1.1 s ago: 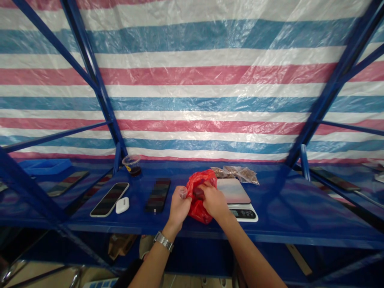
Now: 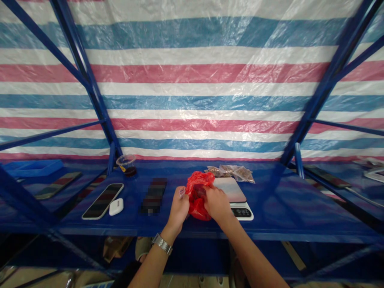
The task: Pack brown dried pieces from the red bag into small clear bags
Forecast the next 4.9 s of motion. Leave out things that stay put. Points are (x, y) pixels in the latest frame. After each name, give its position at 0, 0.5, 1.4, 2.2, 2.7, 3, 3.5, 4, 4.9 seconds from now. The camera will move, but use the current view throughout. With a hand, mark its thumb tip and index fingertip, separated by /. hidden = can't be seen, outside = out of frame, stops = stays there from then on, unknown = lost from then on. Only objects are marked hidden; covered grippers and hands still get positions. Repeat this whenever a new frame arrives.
small clear measuring cup: (201, 193) (201, 190) (201, 199) (200, 197) (201, 196) (201, 195) (199, 182) (189, 192) (188, 192)
left hand: (189, 195)/(189, 191) (189, 193)/(187, 189) (179, 196)/(181, 189) (183, 192)/(180, 189) (184, 193)/(181, 190) (185, 192)/(183, 190) (185, 189)/(182, 189) (190, 196)/(191, 195) (189, 196)/(190, 192)
right hand: (207, 195)/(203, 190) (205, 194)/(199, 188) (206, 206)/(198, 202) (205, 207)/(195, 199) (205, 205)/(195, 195) (204, 203)/(195, 194) (202, 186)/(199, 181) (197, 194)/(186, 189) (191, 193)/(182, 187)

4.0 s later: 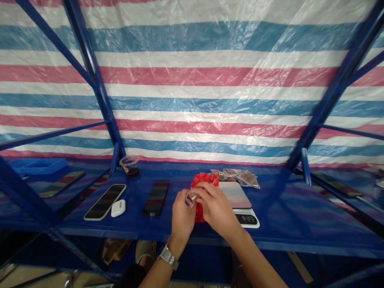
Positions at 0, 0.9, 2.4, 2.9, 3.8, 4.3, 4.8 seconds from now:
red plastic bag: (202, 192) (202, 192) (201, 199) (201, 199) (202, 200) stops
small clear zip bag: (190, 200) (188, 200) (181, 195) (180, 210) (182, 212) (177, 208) (177, 202)
small clear measuring cup: (193, 196) (192, 196) (206, 193) (207, 201) (203, 209) (203, 207) (204, 206)
left hand: (194, 200)/(195, 198) (193, 200)/(194, 195) (188, 194)/(185, 196) (191, 207)/(183, 212) (189, 220)/(186, 207) (187, 215)/(182, 205) (187, 210)/(182, 202)
right hand: (201, 198)/(190, 193) (195, 197)/(187, 190) (207, 194)/(205, 190) (207, 202)/(207, 199) (211, 214)/(200, 207) (207, 214)/(204, 208) (207, 211)/(202, 203)

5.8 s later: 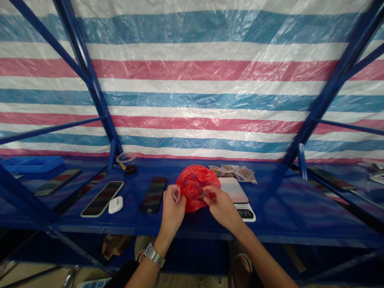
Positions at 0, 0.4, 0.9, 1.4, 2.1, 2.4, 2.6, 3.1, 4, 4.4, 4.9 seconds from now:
small clear zip bag: (176, 194) (181, 195) (183, 195) (186, 195) (178, 190) (182, 187) (195, 183) (228, 189) (233, 187) stops
small clear measuring cup: (205, 194) (204, 185) (199, 182) (187, 192) (189, 189) (190, 190) (191, 191) (194, 193) stops
left hand: (183, 196)/(181, 192) (186, 194)/(187, 195) (185, 192)/(188, 194) (190, 196)/(192, 190) (183, 191)/(181, 185) (189, 193)/(180, 178) (195, 193)/(190, 178) unknown
right hand: (207, 198)/(201, 192) (207, 188)/(203, 183) (204, 187)/(200, 181) (197, 194)/(181, 187) (189, 192)/(185, 186) (191, 190)/(187, 192) (210, 178)/(208, 180) (240, 180)/(238, 179) (209, 190)/(202, 177) (212, 192)/(201, 187) (211, 182)/(208, 171)

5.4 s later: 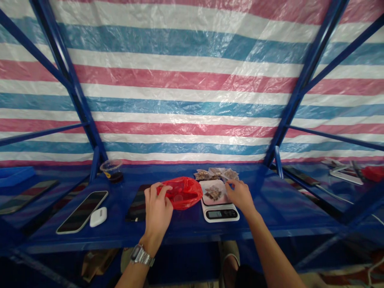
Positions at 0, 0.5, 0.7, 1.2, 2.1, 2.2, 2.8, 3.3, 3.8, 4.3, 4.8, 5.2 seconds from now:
red plastic bag: (181, 194) (177, 193) (176, 193) (172, 193) (172, 193) (172, 193) (172, 193) (172, 193) (172, 193) (174, 193) (178, 194) (175, 190)
small clear zip bag: (215, 192) (216, 183) (214, 176) (191, 189) (156, 194) (157, 193) (183, 202) (188, 198) (182, 192) (182, 189) (187, 184) (181, 189)
small clear measuring cup: (178, 197) (178, 197) (178, 197) (178, 197) (178, 197) (179, 197) (235, 186) (242, 195) stops
left hand: (162, 197)/(171, 188) (195, 204)/(200, 202) (197, 199)/(203, 198) (190, 193)/(186, 183) (151, 185)/(155, 190) (153, 187)/(156, 192) (181, 197)/(184, 202) (190, 192)/(188, 198) (179, 187)/(178, 187) (167, 199)/(160, 188) (167, 196)/(170, 185) (177, 190)/(182, 189)
right hand: (227, 184)/(226, 184) (224, 177)/(223, 179) (222, 172)/(222, 173) (194, 187)/(195, 183) (188, 190)/(183, 190) (183, 198)/(179, 195) (229, 186)/(229, 180) (216, 186)/(213, 179) (186, 192)/(185, 189) (190, 189)/(188, 178) (193, 180)/(189, 168) (186, 184)/(184, 171)

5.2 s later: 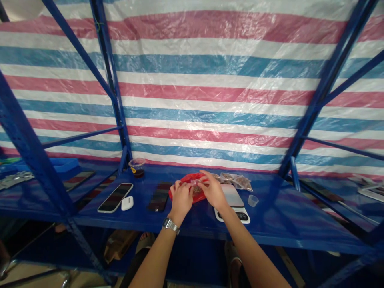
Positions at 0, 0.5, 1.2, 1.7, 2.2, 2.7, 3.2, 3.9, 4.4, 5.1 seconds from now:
small clear zip bag: (197, 186) (200, 182) (199, 181) (195, 183) (195, 183) (193, 183) (192, 181) (195, 179) stops
right hand: (201, 183)/(199, 172) (205, 186)/(204, 176) (202, 184)/(203, 173) (199, 182)/(201, 179) (200, 181)/(201, 177) (199, 188)/(194, 184) (200, 185)/(195, 181) (206, 191)/(200, 186) (209, 180)/(203, 177) (200, 185)/(195, 183)

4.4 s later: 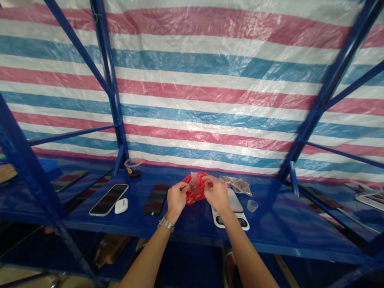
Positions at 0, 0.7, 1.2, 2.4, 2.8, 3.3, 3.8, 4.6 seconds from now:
small clear zip bag: (194, 181) (195, 181) (192, 185) (197, 189) (192, 189) (192, 188) (270, 196) (275, 208)
left hand: (187, 187)/(190, 188) (188, 186)/(192, 183) (189, 190)/(197, 190) (193, 182)/(197, 183) (187, 179)/(189, 179) (188, 180)/(187, 176) (183, 197)/(177, 189) (178, 186)/(182, 174)
right hand: (208, 183)/(201, 179) (198, 188)/(193, 185) (201, 190)/(194, 186) (202, 182)/(198, 182) (203, 182)/(198, 182) (197, 182)/(194, 180) (276, 199)/(283, 197) (209, 186)/(207, 180)

